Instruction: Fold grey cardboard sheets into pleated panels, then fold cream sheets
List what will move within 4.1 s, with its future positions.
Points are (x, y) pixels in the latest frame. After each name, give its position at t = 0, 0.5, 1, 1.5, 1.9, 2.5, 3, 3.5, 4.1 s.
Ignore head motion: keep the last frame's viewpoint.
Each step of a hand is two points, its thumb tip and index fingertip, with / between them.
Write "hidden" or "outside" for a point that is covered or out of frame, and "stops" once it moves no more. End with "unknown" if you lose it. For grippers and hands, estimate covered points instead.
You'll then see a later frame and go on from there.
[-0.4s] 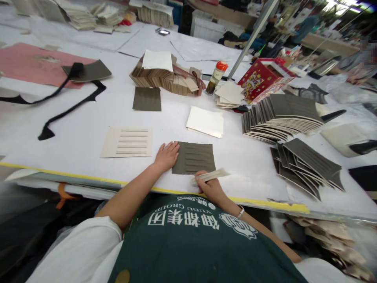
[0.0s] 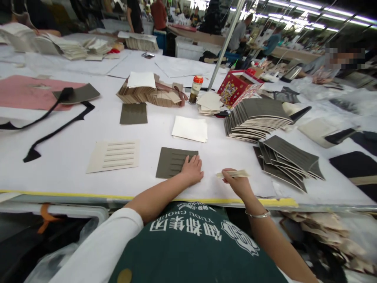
grey ribbed panel: (177, 164) (168, 165) (167, 165) (168, 166) (167, 165) (172, 167) (174, 165) stops
cream flat creasing tool: (233, 174) (182, 145) (190, 156) (187, 143) (193, 161) (183, 147) (195, 146) (192, 157) (187, 150)
left hand: (202, 173)/(201, 162) (178, 180)/(178, 168) (178, 180)/(178, 168) (178, 180)/(178, 168) (178, 180)/(178, 168) (177, 180)/(182, 173) (180, 177)/(182, 168) (180, 178)/(180, 164) (180, 180)/(177, 161)
right hand: (224, 171)/(223, 171) (177, 146)/(177, 151) (185, 156)/(184, 161) (179, 145)/(178, 148) (186, 162)/(185, 166) (175, 152)/(174, 152) (188, 148)/(187, 151) (186, 157)/(185, 162) (182, 156)/(181, 160)

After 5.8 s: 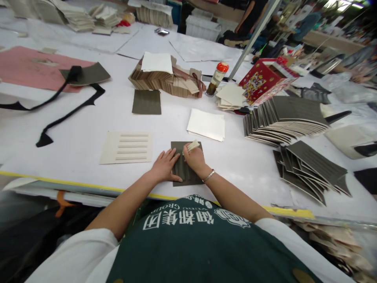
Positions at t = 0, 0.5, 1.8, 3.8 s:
grey ribbed panel: (188, 163) (189, 163) (188, 164) (355, 165)
cream flat creasing tool: (191, 147) (188, 153) (222, 166) (247, 159)
left hand: (180, 182)/(179, 156) (177, 180)/(177, 153) (180, 150)/(176, 137) (140, 165)/(129, 149)
right hand: (186, 153)/(184, 155) (181, 157)/(181, 160) (217, 173)/(215, 176) (253, 164)/(253, 162)

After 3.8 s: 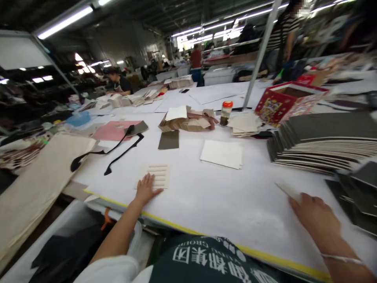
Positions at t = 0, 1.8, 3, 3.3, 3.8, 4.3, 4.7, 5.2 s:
cream flat creasing tool: (289, 192) (301, 196) stops
grey flexible sheet: hidden (225, 194) (219, 188) (220, 188) (220, 188) (219, 188) (220, 193) (220, 194)
right hand: (291, 198)/(292, 196) (266, 197)/(247, 193) (242, 211)/(246, 217) (244, 212)/(246, 217) (244, 212)/(246, 218) (242, 212)/(245, 217) (241, 214)/(245, 221) (240, 215)/(245, 222)

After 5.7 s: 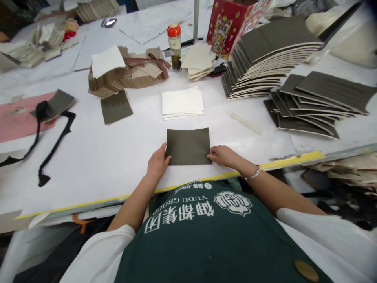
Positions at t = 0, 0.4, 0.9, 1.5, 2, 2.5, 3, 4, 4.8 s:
left hand: (168, 157)/(166, 144) (206, 173)/(209, 163) (210, 158)/(208, 157) (208, 159)/(207, 156) (180, 173)/(185, 165) (180, 173)/(182, 165) (182, 161)/(181, 160) (179, 146)/(176, 144) (182, 142)/(178, 139)
right hand: (209, 156)/(212, 159) (208, 152)/(211, 153) (207, 142)/(210, 144) (205, 132)/(208, 134) (202, 167)/(194, 164) (208, 168)/(200, 164) (200, 159)/(199, 159) (197, 145)/(198, 143) (195, 139)/(196, 139)

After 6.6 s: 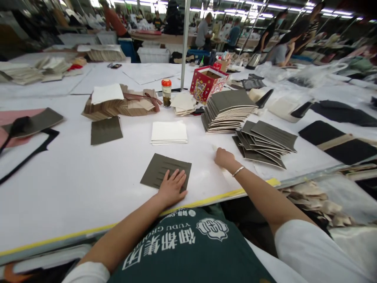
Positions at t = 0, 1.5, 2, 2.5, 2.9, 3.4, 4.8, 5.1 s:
cream flat creasing tool: (216, 150) (194, 162) (189, 161) (183, 159) (187, 186) (187, 182) (176, 170) (174, 187)
grey flexible sheet: (166, 173) (166, 174) (166, 177) stops
left hand: (186, 192)/(187, 177) (188, 181)/(184, 170) unknown
right hand: (218, 158)/(219, 154) (193, 165)/(193, 165) unknown

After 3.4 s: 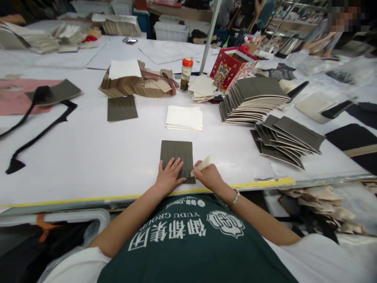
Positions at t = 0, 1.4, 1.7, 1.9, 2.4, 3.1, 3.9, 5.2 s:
cream flat creasing tool: (201, 166) (191, 153) (188, 169) (187, 159) (188, 166) (181, 166) (173, 166) (179, 174)
left hand: (185, 177)/(183, 163) (174, 179)/(172, 159) unknown
right hand: (196, 167)/(193, 170) (185, 155)/(183, 157) (182, 166)/(183, 168) (182, 160)/(182, 162) (183, 168)/(180, 171) unknown

